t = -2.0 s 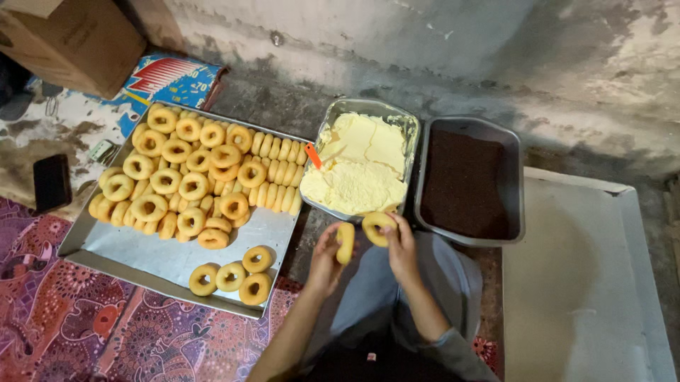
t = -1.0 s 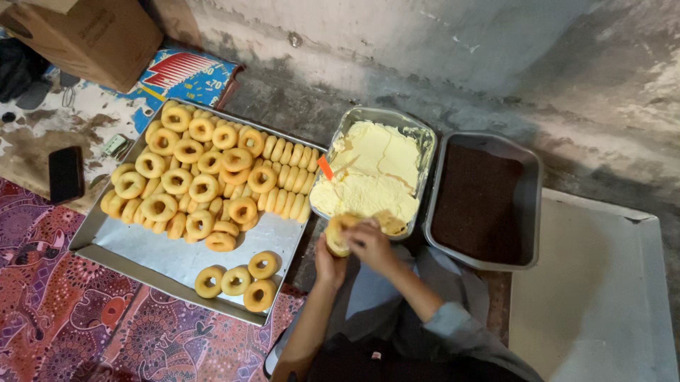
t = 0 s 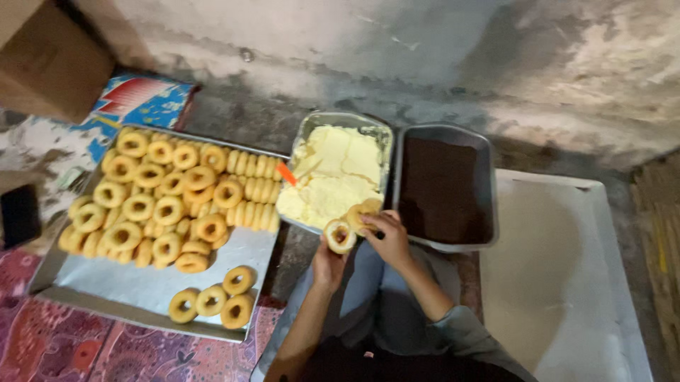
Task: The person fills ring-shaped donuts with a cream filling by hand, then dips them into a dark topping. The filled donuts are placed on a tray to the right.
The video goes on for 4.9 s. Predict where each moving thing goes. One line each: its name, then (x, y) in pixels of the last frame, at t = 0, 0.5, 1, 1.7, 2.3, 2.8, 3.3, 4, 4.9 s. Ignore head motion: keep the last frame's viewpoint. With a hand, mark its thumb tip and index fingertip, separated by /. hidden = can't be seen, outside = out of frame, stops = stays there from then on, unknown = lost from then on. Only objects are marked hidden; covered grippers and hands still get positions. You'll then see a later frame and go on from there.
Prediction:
ring donut: (340, 236) (425, 217) (431, 212) (500, 206) hidden hidden hidden hidden hidden
ring donut: (361, 219) (459, 215) (457, 190) (511, 191) (501, 205) stops
ring donut: hidden hidden hidden hidden hidden (264, 227) (330, 266) (317, 258) (304, 246)
ring donut: hidden hidden hidden hidden hidden hidden hidden (329, 221) (311, 222)
left hand: (322, 234)/(337, 225) (420, 224)/(418, 221) (427, 207)/(437, 204) (312, 267)/(312, 262) (275, 230)/(257, 213) (267, 227)/(253, 226) (319, 256)/(322, 253) (300, 246)/(316, 245) (285, 240)/(297, 231)
right hand: (362, 230)/(363, 216) (465, 219)/(463, 214) (452, 206)/(467, 190) (509, 191)/(511, 194) (502, 255)/(500, 268) (475, 355)/(477, 370) (456, 330)/(463, 330) (323, 236)/(324, 224) (317, 239)/(310, 232)

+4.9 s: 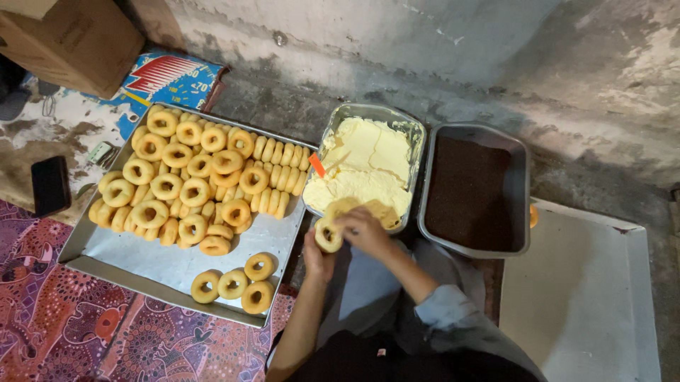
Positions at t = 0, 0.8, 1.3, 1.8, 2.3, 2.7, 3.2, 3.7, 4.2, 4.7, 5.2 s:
ring donut: (328, 237) (384, 235) (452, 220) (455, 218) (568, 261) (540, 233) stops
ring donut: (340, 213) (397, 218) (479, 220) (467, 204) (573, 252) (546, 224) stops
ring donut: hidden hidden hidden hidden hidden hidden (273, 206) (335, 252) (336, 243) stops
ring donut: hidden hidden hidden hidden hidden hidden (281, 208) (372, 241) (362, 207) (348, 222) (350, 231)
left hand: (309, 229)/(322, 222) (371, 228)/(382, 219) (448, 224)/(447, 219) (444, 209)/(456, 206) (407, 219)/(411, 212) (262, 247)/(262, 243) (283, 214)/(264, 205) (338, 252)/(331, 243) (320, 234)/(332, 230) (316, 234)/(336, 225) (320, 236)/(338, 227)
right hand: (344, 232)/(338, 223) (397, 234)/(396, 225) (491, 224)/(486, 218) (479, 213)/(496, 198) (580, 260)/(577, 254) (548, 226)/(549, 227) (546, 219)/(562, 223) (378, 232)/(373, 227) (358, 222)/(352, 213) (350, 236)/(344, 227) (352, 250)/(345, 241)

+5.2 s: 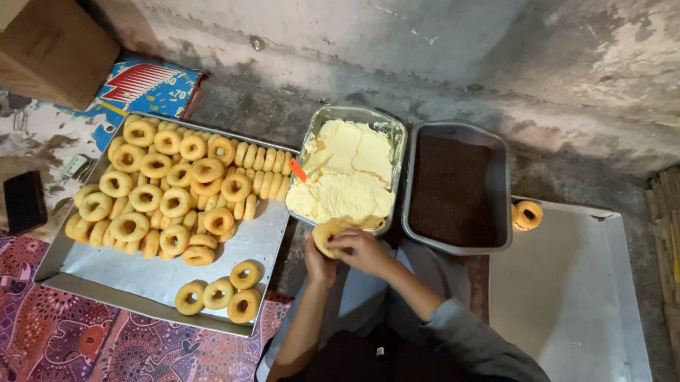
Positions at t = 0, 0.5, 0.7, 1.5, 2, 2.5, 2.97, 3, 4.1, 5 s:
ring donut: (324, 243) (326, 241) (341, 241) (436, 209) (490, 227) hidden hidden hidden hidden hidden
ring donut: (335, 231) (354, 208) (349, 225) (458, 209) (497, 221) (509, 241) stops
ring donut: hidden hidden hidden hidden hidden hidden (255, 214) (252, 217) (285, 240) (317, 243)
ring donut: hidden hidden hidden hidden hidden hidden (245, 208) (244, 209) (331, 205) (328, 221)
left hand: (306, 238)/(324, 228) (311, 242)/(321, 229) (326, 234)/(343, 224) (427, 205)/(437, 205) (445, 211)/(446, 205) (261, 210)/(243, 204) (257, 217)/(235, 216) (256, 220)/(236, 220) (265, 241)/(277, 233) (301, 240)/(313, 230)
right hand: (338, 250)/(330, 242) (354, 219)/(346, 212) (361, 234)/(356, 225) (463, 217)/(465, 204) (513, 229)/(506, 223) (507, 243)/(505, 241) (491, 235)/(504, 237) (480, 232)/(491, 233) (331, 221)/(327, 213) (332, 242)/(328, 232)

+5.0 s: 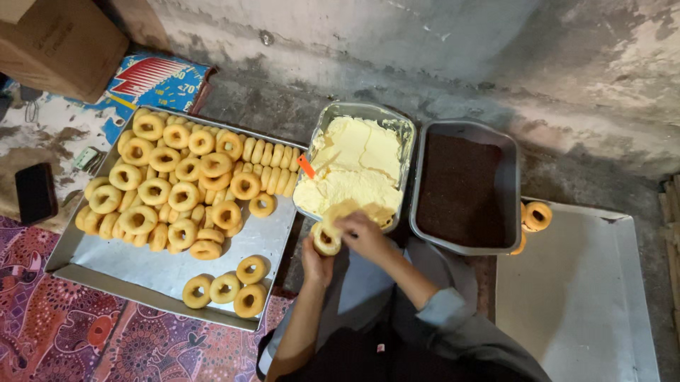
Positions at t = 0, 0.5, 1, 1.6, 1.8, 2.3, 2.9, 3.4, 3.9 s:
ring donut: (326, 239) (344, 232) (431, 209) (443, 211) (466, 218) (514, 282) hidden hidden hidden
ring donut: (339, 216) (366, 218) (453, 217) (459, 199) (472, 210) (516, 274) (514, 267) stops
ring donut: (250, 300) (250, 300) (250, 300) (250, 300) (250, 300) (250, 300) (253, 302) (270, 283) (337, 254)
ring donut: (252, 270) (252, 270) (252, 270) (252, 270) (252, 270) (252, 270) (255, 266) (262, 260) (361, 237)
left hand: (310, 236)/(322, 226) (328, 228)/(344, 219) (431, 216)/(425, 212) (437, 204)/(449, 202) (454, 208)/(462, 207) (284, 258)/(279, 253) (265, 289)/(251, 267) (271, 273)/(263, 260) (316, 241)/(338, 243)
right hand: (342, 238)/(338, 228) (366, 238)/(362, 226) (464, 220)/(465, 213) (469, 212)/(476, 200) (489, 215)/(488, 210) (526, 269)/(526, 269) (523, 266)/(536, 271) (391, 255)/(393, 246) (362, 246)/(366, 229)

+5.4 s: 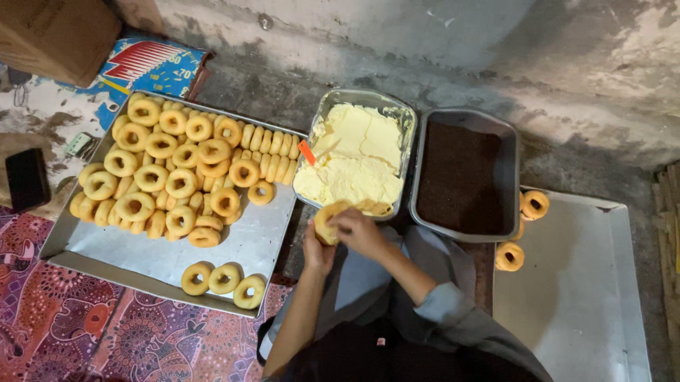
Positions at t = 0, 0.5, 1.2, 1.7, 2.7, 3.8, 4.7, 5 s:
ring donut: (326, 230) (336, 223) (433, 209) (443, 198) (516, 240) hidden hidden hidden
ring donut: (335, 218) (355, 213) (469, 208) (463, 185) (524, 232) (532, 234) stops
ring donut: hidden hidden hidden hidden hidden (336, 240) (326, 230) (324, 230)
ring donut: hidden hidden hidden hidden hidden (366, 220) (353, 198) (334, 217)
ring donut: (204, 237) (204, 237) (204, 237) (204, 237) (190, 240) (200, 246) stops
left hand: (309, 222)/(325, 214) (321, 221)/(336, 212) (440, 207)/(434, 202) (441, 189)/(452, 187) (218, 237)/(181, 224) (318, 229)/(327, 225) (309, 227)/(323, 217) (308, 225)/(325, 214)
right hand: (338, 234)/(334, 224) (355, 231)/(350, 220) (481, 213)/(480, 206) (473, 191)/(487, 180) (544, 224)/(565, 234) (363, 233)/(372, 212) (352, 211)/(347, 200) (338, 234)/(334, 221)

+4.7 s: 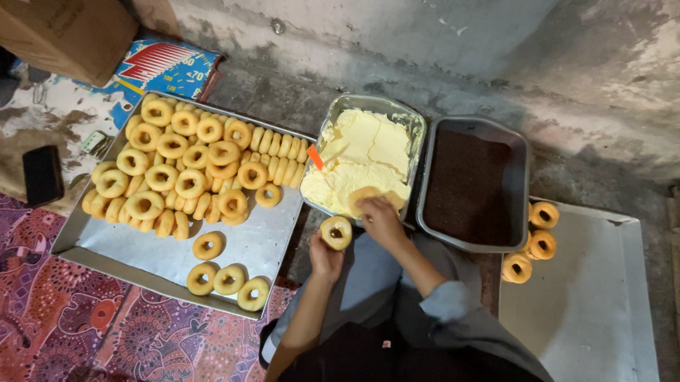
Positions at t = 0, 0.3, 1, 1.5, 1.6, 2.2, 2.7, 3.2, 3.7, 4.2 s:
ring donut: (336, 232) (334, 233) (341, 231) (354, 231) (358, 235) (367, 269) (386, 282) (386, 282) (371, 252) (367, 235)
ring donut: (364, 202) (345, 220) (359, 218) (379, 209) (391, 209) (408, 234) (408, 241) (412, 239) (417, 234) (398, 234)
left hand: (319, 229)/(334, 219) (318, 227)/(335, 216) (323, 226)/(340, 217) (335, 225)/(352, 216) (337, 229)/(356, 220) (349, 242)/(389, 241) (386, 276)/(394, 241) (398, 286)/(405, 238) (361, 232)/(372, 244) (348, 229)/(368, 221)
right hand: (363, 214)/(358, 204) (348, 237)/(344, 224) (362, 233)/(358, 221) (377, 221)/(378, 210) (391, 211)/(395, 197) (430, 234)/(412, 217) (429, 233)/(411, 222) (432, 233)/(413, 224) (445, 230)/(428, 217) (395, 250)/(391, 237)

